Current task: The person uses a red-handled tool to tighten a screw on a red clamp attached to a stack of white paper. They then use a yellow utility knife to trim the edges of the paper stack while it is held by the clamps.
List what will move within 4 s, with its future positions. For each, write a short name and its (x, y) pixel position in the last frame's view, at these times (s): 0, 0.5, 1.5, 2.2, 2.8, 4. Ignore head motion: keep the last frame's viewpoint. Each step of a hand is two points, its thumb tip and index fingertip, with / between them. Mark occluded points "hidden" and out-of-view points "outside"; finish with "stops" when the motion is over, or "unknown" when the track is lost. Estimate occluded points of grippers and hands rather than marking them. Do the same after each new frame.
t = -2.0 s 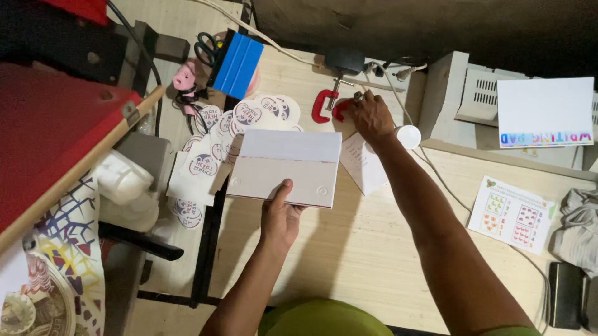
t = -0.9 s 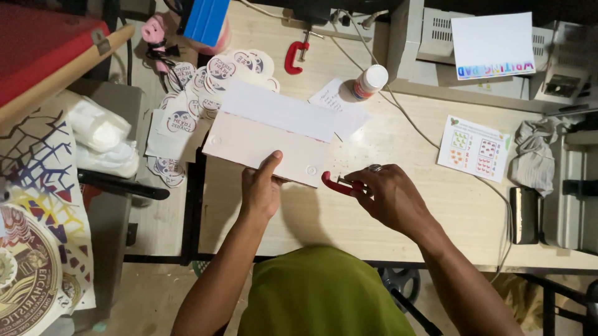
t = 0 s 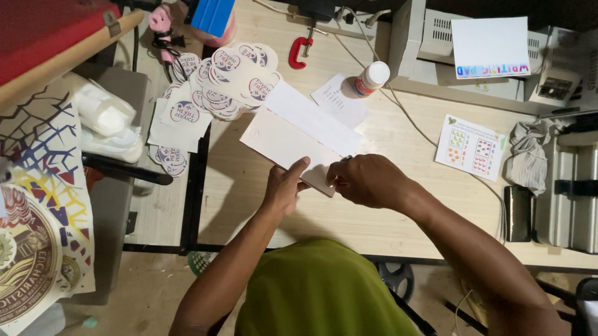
white paper stack with cardboard backing: (299, 136) (299, 144) (293, 134) (292, 132) (295, 128) (315, 129)
red C-clamp: (336, 182) (329, 185) (333, 163) (333, 163) (334, 166) (342, 174)
left hand: (305, 160)/(305, 159) (305, 165)/(303, 168) (300, 150)/(297, 149) (300, 151)/(299, 150) (305, 151)/(305, 153) (323, 156)/(319, 159)
right hand: (338, 186)/(334, 182) (328, 192)/(325, 184) (338, 164)/(333, 158) (333, 167)/(330, 160) (336, 172)/(339, 157) (366, 185)/(353, 172)

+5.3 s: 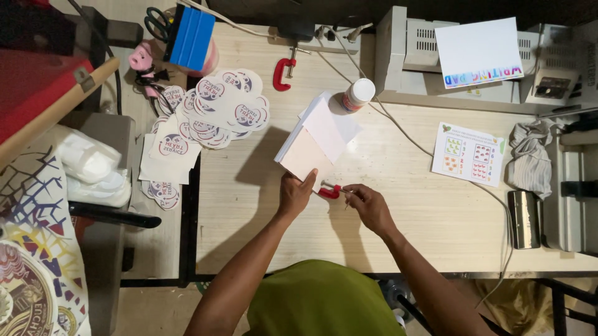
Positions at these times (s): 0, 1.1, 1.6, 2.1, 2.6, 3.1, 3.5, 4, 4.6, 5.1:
white paper stack with cardboard backing: (311, 143) (297, 151) (298, 149) (304, 148) (312, 148) (313, 150) (317, 152) (326, 153) (326, 150) (331, 153)
left hand: (316, 172)/(313, 181) (303, 182)/(302, 184) (305, 179)/(304, 181) (309, 178)/(305, 180) (313, 181)/(307, 181) (315, 183)/(306, 182) (317, 183)/(306, 177) stops
right hand: (347, 195)/(345, 190) (335, 207)/(336, 199) (338, 203)/(339, 196) (339, 203)/(344, 194) (337, 212)/(341, 204) (337, 210)/(341, 203) (343, 199)/(352, 196) (340, 210)/(340, 203) (338, 211)/(342, 202) (341, 201)/(344, 195)

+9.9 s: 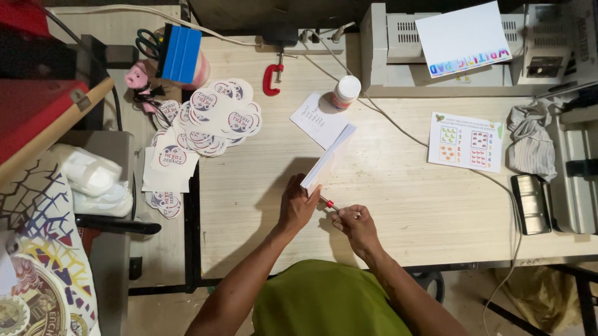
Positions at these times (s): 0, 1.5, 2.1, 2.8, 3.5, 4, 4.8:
white paper stack with cardboard backing: (327, 160) (326, 159) (327, 159) (329, 161) (328, 157) (321, 150) (296, 149)
left hand: (319, 188)/(310, 184) (320, 188)/(311, 186) (319, 187)/(310, 185) (320, 187)/(313, 185) (320, 186)/(311, 183) (317, 182)/(307, 179) (308, 183)/(304, 179)
right hand: (343, 211)/(348, 209) (345, 205)/(337, 216) (341, 210)/(336, 211) (341, 206)/(338, 208) (343, 202)/(335, 215) (338, 211)/(342, 200) (343, 192)/(337, 205)

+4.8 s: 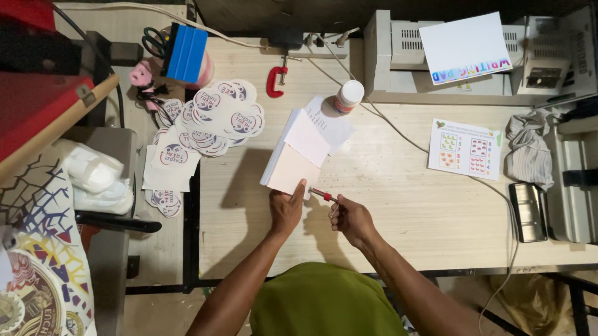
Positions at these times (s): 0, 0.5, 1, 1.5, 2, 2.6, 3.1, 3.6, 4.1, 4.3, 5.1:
white paper stack with cardboard backing: (296, 152) (284, 153) (287, 150) (277, 153) (282, 153) (279, 149) (279, 152) (294, 159) (293, 164) stops
red C-clamp: (324, 195) (318, 196) (318, 195) (316, 196) (318, 199) (319, 193) (316, 197) (317, 207) stops
left hand: (307, 186)/(302, 182) (295, 177)/(291, 179) (297, 179)/(293, 182) (288, 178)/(286, 183) (291, 175)/(288, 191) (291, 173)/(287, 176) (290, 175)/(285, 177) (297, 175)/(295, 180) (297, 179)/(296, 185) stops
right hand: (341, 195)/(335, 209) (329, 213)/(333, 198) (329, 196)/(336, 197) (338, 191)/(337, 171) (330, 208)/(333, 192) (329, 189)/(340, 197) (341, 182)/(333, 184) (335, 220)/(331, 216) (329, 216)/(329, 207) (326, 211)/(331, 205) (322, 198)/(337, 205)

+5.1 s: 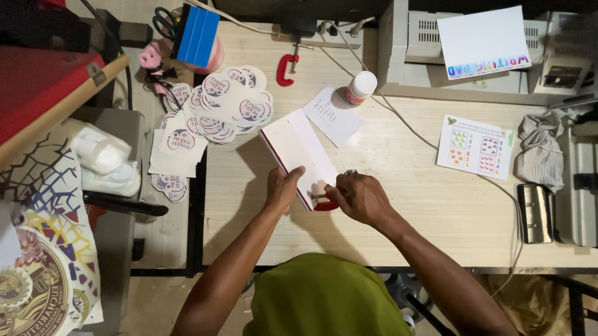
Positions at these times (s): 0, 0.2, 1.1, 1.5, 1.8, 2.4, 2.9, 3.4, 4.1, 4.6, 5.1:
white paper stack with cardboard backing: (299, 156) (299, 154) (325, 179) (321, 179) (321, 183) (317, 184) (302, 157) (287, 151) (286, 149) (287, 162) (288, 158)
red C-clamp: (325, 203) (325, 201) (302, 218) (291, 222) (292, 226) (285, 225) (278, 223) (266, 214) (273, 218) (286, 223) (293, 228)
red C-clamp: (287, 68) (287, 68) (287, 68) (287, 68) (287, 68) (287, 68) (287, 68) (284, 85) (307, 86) (299, 136) (298, 134)
left hand: (303, 168)/(302, 175) (302, 168)/(300, 174) (316, 189)/(307, 188) (315, 192)/(308, 185) (319, 191)/(318, 177) (314, 189)/(310, 177) (283, 174)/(278, 171) (272, 168)/(269, 162) (282, 165)/(277, 151) (293, 167)/(285, 155) (298, 164)/(267, 130)
right hand: (330, 189)/(344, 197) (329, 190)/(343, 195) (337, 188)/(334, 165) (329, 190)/(328, 172) (330, 191)/(325, 173) (332, 190)/(321, 171) (317, 79)/(308, 65) (301, 85)/(295, 73) (334, 118)/(346, 96) (316, 163)/(338, 147) (311, 166)/(326, 138)

